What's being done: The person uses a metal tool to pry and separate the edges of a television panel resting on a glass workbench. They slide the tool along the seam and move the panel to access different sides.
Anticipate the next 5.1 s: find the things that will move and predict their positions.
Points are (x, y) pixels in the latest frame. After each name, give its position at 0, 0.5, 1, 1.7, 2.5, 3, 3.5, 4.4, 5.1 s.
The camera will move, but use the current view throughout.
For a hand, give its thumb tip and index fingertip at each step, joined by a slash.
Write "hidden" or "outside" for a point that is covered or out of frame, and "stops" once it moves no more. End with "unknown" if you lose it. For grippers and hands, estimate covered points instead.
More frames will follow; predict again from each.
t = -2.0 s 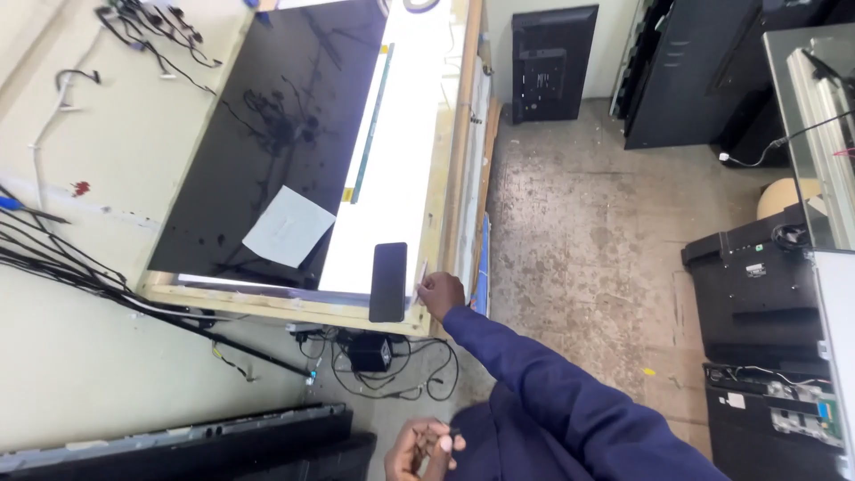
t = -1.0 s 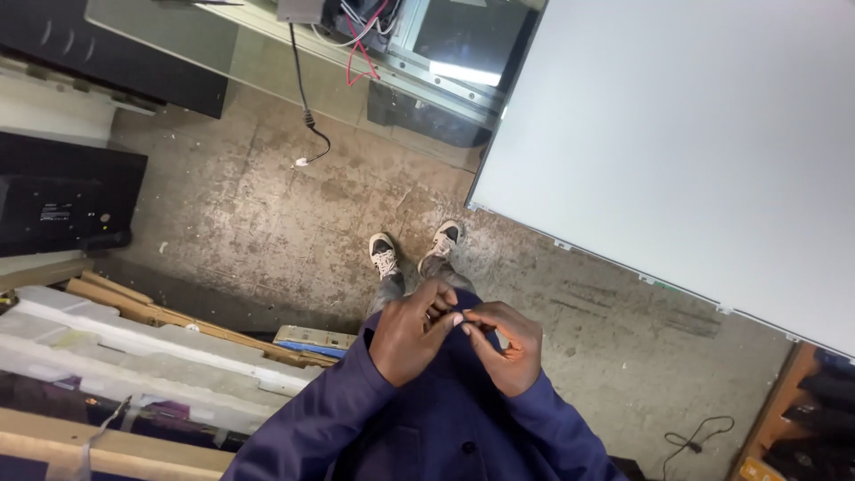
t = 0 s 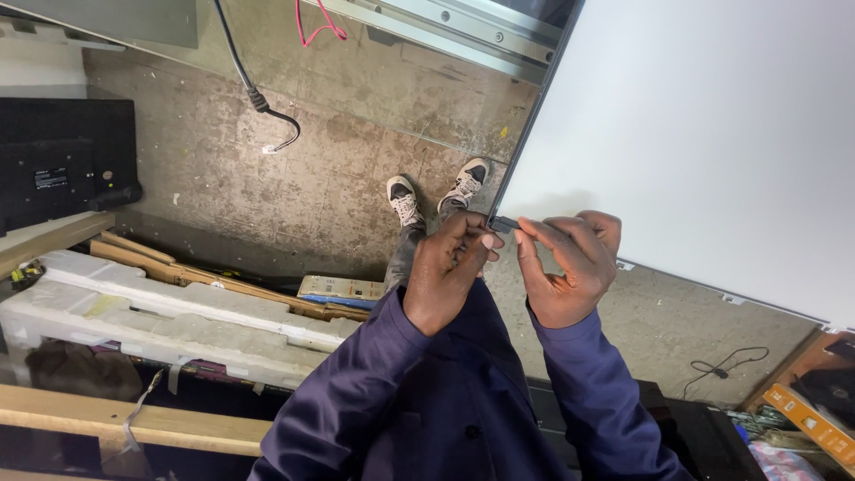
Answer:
left hand: (491, 238)/(492, 234) (493, 243)/(489, 240) (493, 241)/(492, 234) (494, 234)/(496, 221) (496, 214)/(484, 229) (493, 205)/(488, 230) (496, 207)/(478, 234) (511, 233)/(486, 244) (506, 226)/(481, 235)

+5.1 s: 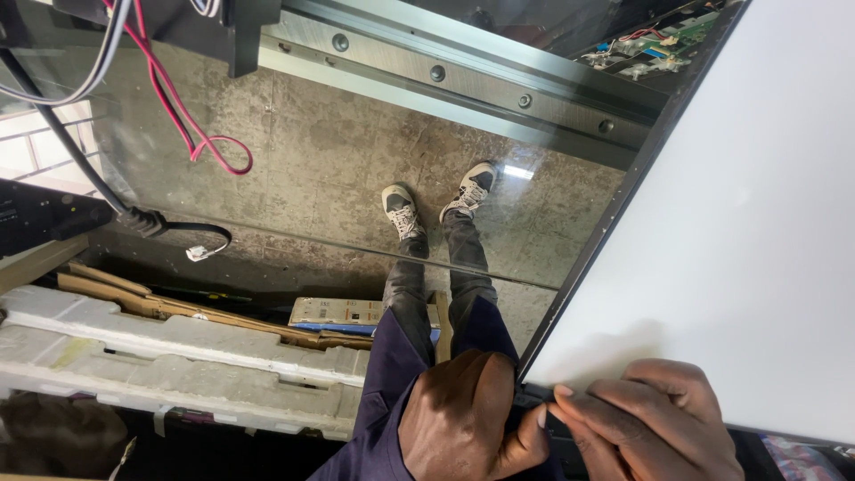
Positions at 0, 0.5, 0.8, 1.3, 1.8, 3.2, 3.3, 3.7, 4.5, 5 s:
left hand: (548, 405)/(506, 391) (538, 407)/(502, 400) (544, 392)/(503, 416) (571, 405)/(557, 390) (560, 391)/(549, 397) (557, 423)/(557, 401) (561, 410)/(551, 402) (561, 386)/(563, 397) outside outside
right hand: (553, 393)/(564, 388) (553, 389)/(557, 379) (569, 412)/(574, 391) (598, 451)/(599, 448) (585, 468)/(586, 460) outside outside outside outside outside

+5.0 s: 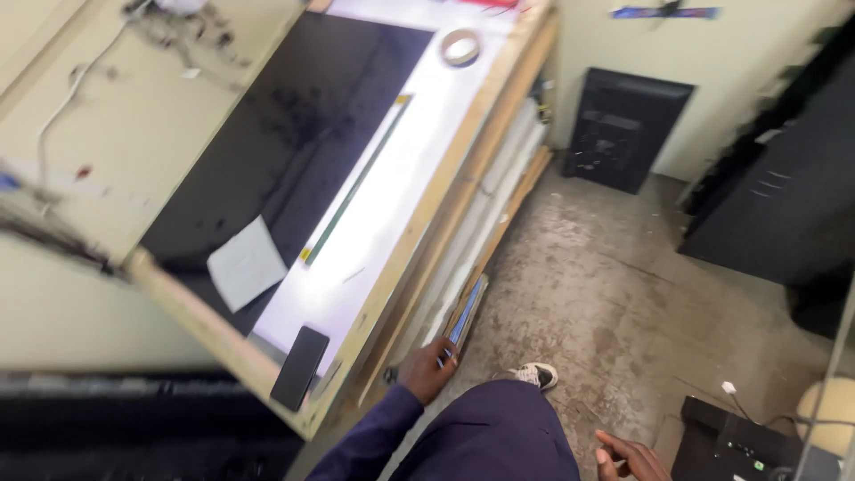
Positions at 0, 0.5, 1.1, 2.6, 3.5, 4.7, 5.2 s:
flat metal cutter blade: (325, 379) (325, 379) hidden outside outside outside outside
left hand: (451, 363)/(453, 357) (378, 363)/(365, 335) (380, 357)/(380, 351) outside outside stops
right hand: (599, 448)/(593, 433) outside/(609, 464) outside outside outside outside outside

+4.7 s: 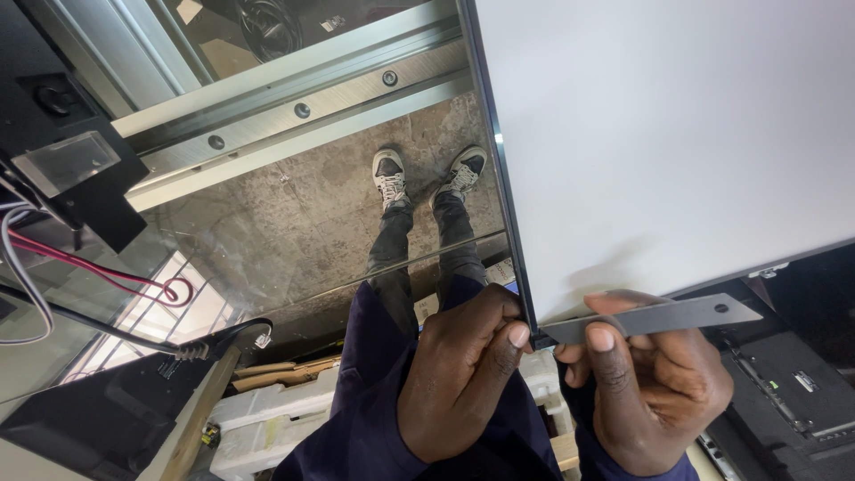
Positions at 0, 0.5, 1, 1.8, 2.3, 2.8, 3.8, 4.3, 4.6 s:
flat metal cutter blade: (648, 319) (648, 322) (647, 323) (641, 324) (641, 321) (633, 324) (573, 283) (559, 278) (556, 276)
left hand: (520, 329)/(524, 345) (522, 330)/(524, 345) (521, 330)/(523, 345) (519, 331)/(524, 348) (546, 348)/(532, 331) (521, 334)/(515, 336) (494, 324)/(499, 324) (499, 315)/(502, 310) (500, 309)/(501, 309)
right hand: (599, 323)/(598, 297) (597, 325)/(593, 304) (593, 328)/(592, 305) (587, 329)/(583, 306) (588, 327)/(583, 305) (589, 333)/(585, 308) (535, 313)/(565, 340) (534, 297)/(597, 322) (529, 293)/(599, 318)

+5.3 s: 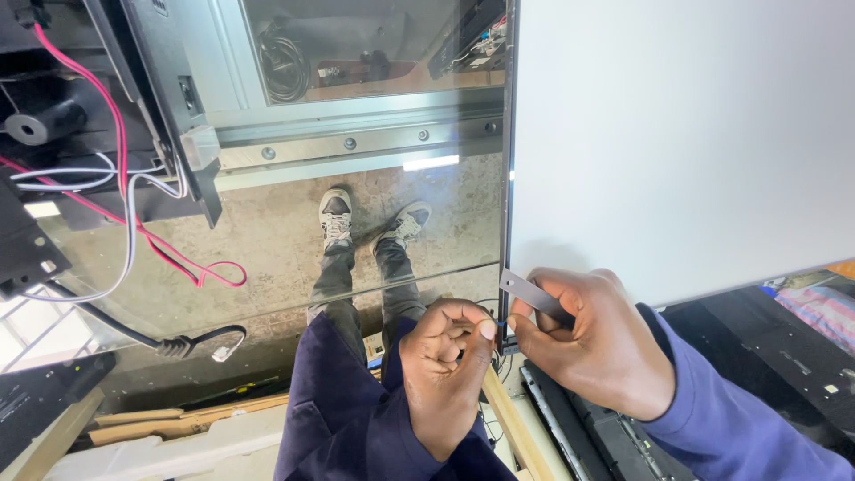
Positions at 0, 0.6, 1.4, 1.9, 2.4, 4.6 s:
white television panel with black frame: (695, 140) (695, 140) (695, 140) (695, 140) (695, 140) (762, 30)
flat metal cutter blade: (540, 299) (541, 298) (543, 298) (537, 298) (633, 374) (690, 320)
left hand: (490, 323)/(489, 327) (490, 322)/(489, 323) (489, 324)/(487, 326) (489, 325)/(486, 328) (476, 360)/(482, 346) unknown
right hand: (512, 315)/(563, 331) (514, 320)/(541, 334) (517, 322)/(527, 337) (517, 313)/(553, 335) (601, 376)/(591, 374) (688, 319)/(698, 297)

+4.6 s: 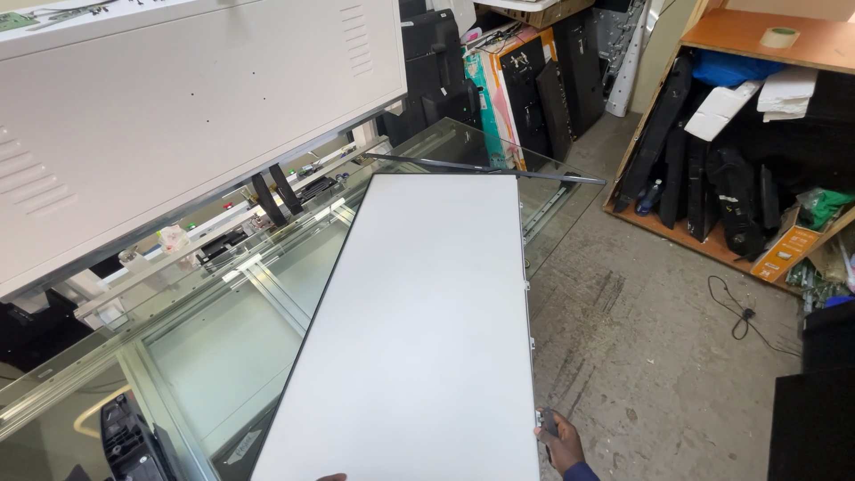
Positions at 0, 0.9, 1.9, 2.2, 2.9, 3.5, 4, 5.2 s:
white television panel with black frame: (421, 327) (430, 309) (437, 306) (443, 301) (434, 302) (443, 290) (421, 296) (323, 377)
flat metal cutter blade: (548, 424) (602, 380) (547, 246) (563, 252) (568, 294) (572, 330) (550, 317) (370, 439)
right hand: (538, 425)/(537, 409) (589, 386)/(583, 374) (555, 249)/(542, 240) (559, 258)/(551, 237) unknown

